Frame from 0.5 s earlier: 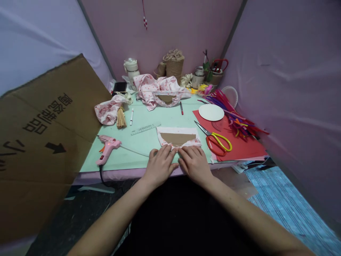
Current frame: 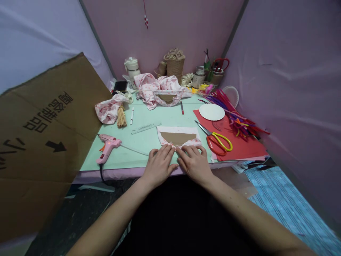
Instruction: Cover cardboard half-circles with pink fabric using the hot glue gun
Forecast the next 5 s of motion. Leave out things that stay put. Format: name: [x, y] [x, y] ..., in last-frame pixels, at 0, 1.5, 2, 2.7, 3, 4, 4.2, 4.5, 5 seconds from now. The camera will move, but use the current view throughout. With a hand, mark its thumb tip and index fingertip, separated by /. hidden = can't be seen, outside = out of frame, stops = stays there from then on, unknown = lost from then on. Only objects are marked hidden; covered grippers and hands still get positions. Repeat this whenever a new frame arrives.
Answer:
left hand: [176, 163]/[174, 149] [178, 161]/[173, 145] [183, 163]/[179, 148] [167, 142]/[167, 143] [168, 141]/[167, 143] [172, 142]/[167, 142] [175, 147]/[167, 142] [172, 140]/[167, 141] [169, 142]/[167, 143]
right hand: [179, 157]/[176, 149] [188, 157]/[184, 145] [187, 154]/[183, 149] [180, 141]/[177, 138] [180, 140]/[177, 141] [175, 144]/[175, 140] [174, 145]/[175, 140] [177, 141]/[175, 139] [175, 144]/[175, 140]

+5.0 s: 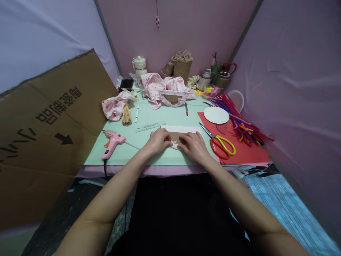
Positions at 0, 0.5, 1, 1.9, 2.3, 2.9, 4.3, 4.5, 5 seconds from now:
pink hot glue gun: [113, 139] [113, 139] [114, 139] [204, 137] [197, 136] [190, 133] [193, 135] [198, 133] [205, 140]
left hand: [173, 142]/[170, 142] [124, 144]/[114, 140] [118, 143]/[110, 142] [167, 142]/[169, 141] [171, 142]/[171, 144] [171, 143]/[170, 146] [174, 152]/[178, 148] [174, 152]/[178, 149] [175, 152]/[178, 146]
right hand: [179, 144]/[179, 140] [188, 139]/[185, 134] [196, 157]/[192, 155] [203, 135]/[198, 139] [194, 136]/[193, 147] [187, 132]/[193, 146] [189, 139]/[190, 141] [194, 137]/[199, 149] [203, 140]/[201, 153]

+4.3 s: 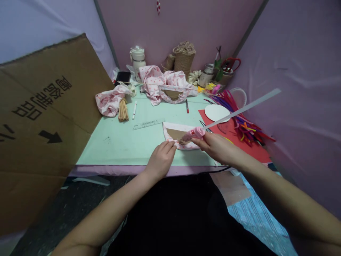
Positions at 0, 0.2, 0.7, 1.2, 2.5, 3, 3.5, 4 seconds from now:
pink hot glue gun: [195, 134] [201, 133] [207, 141] [191, 133] [110, 133] [120, 131] [215, 141] [227, 145]
left hand: [174, 152]/[178, 147] [174, 151]/[178, 148] [175, 151]/[179, 145] [182, 157]/[179, 151] [110, 144]/[106, 152] [118, 147]/[117, 156] [209, 163]/[205, 158] [184, 144]/[192, 142]
right hand: [191, 139]/[191, 141] [197, 137]/[200, 149] [206, 140]/[202, 154] [194, 136]/[178, 137] [189, 156]/[186, 147] [191, 147]/[193, 134] [208, 149]/[198, 144] [218, 147]/[213, 148]

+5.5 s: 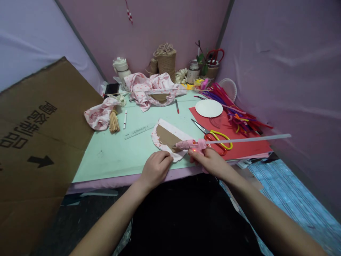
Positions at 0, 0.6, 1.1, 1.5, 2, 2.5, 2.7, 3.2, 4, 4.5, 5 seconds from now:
pink hot glue gun: [194, 146] [188, 145] [189, 145] [194, 146] [193, 146] [194, 146] [196, 146] [202, 144] [208, 134] [179, 140] [97, 151]
cardboard half-circle edged with pink fabric: [170, 140] [167, 140] [167, 140] [168, 139] [167, 140] [167, 140] [167, 140] [167, 140] [168, 139] [162, 138] [170, 139]
left hand: [171, 160]/[173, 160] [171, 162]/[174, 161] [171, 161]/[174, 162] [170, 161]/[174, 161] [170, 162]/[174, 161] [170, 161]/[174, 162] [170, 162]/[174, 162] [169, 162]/[174, 161] [172, 150]/[175, 150] [183, 168]/[182, 159] [96, 162]/[94, 163]
right hand: [189, 151]/[192, 162] [184, 150]/[190, 161] [185, 151]/[194, 162] [189, 152]/[197, 162] [189, 152]/[188, 156] [188, 151]/[188, 152] [191, 151]/[191, 152] [197, 149]/[199, 153] [202, 139]/[200, 144] [182, 144]/[171, 145] [187, 148]/[190, 148]

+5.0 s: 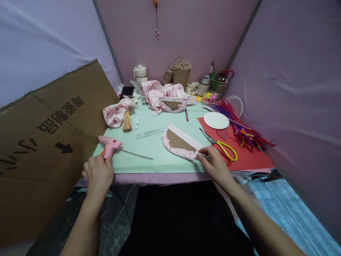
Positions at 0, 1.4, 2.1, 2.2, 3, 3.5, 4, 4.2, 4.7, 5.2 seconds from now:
left hand: [108, 155]/[106, 156] [177, 159]/[184, 150] [182, 160]/[182, 148] [182, 160]/[182, 149] [191, 163]/[192, 150] [192, 165]/[189, 152] [191, 165]/[189, 152] [189, 166]/[186, 152] [178, 162]/[175, 150] [178, 160]/[175, 149]
right hand: [197, 154]/[199, 154] [178, 142]/[178, 143] [193, 152]/[196, 151] [191, 150]/[194, 152] [205, 148]/[205, 149] [195, 160]/[192, 150] [193, 161]/[190, 149] [195, 161]/[191, 150] [186, 161]/[182, 150] [180, 157]/[176, 148]

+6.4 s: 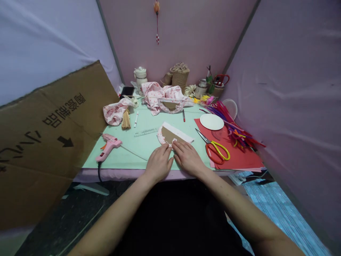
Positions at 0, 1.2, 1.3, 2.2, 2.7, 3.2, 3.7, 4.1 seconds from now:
left hand: [171, 156]/[172, 147] [181, 159]/[181, 149] [181, 159]/[181, 149] [187, 156]/[186, 144] [189, 157]/[186, 145] [189, 156]/[185, 145] [181, 158]/[180, 149] [181, 159]/[179, 148]
right hand: [175, 154]/[171, 144] [183, 150]/[176, 143] [183, 150]/[177, 144] [189, 140]/[190, 141] [191, 152]/[185, 146] [190, 151]/[184, 145] [190, 153]/[182, 145] [183, 155]/[177, 147]

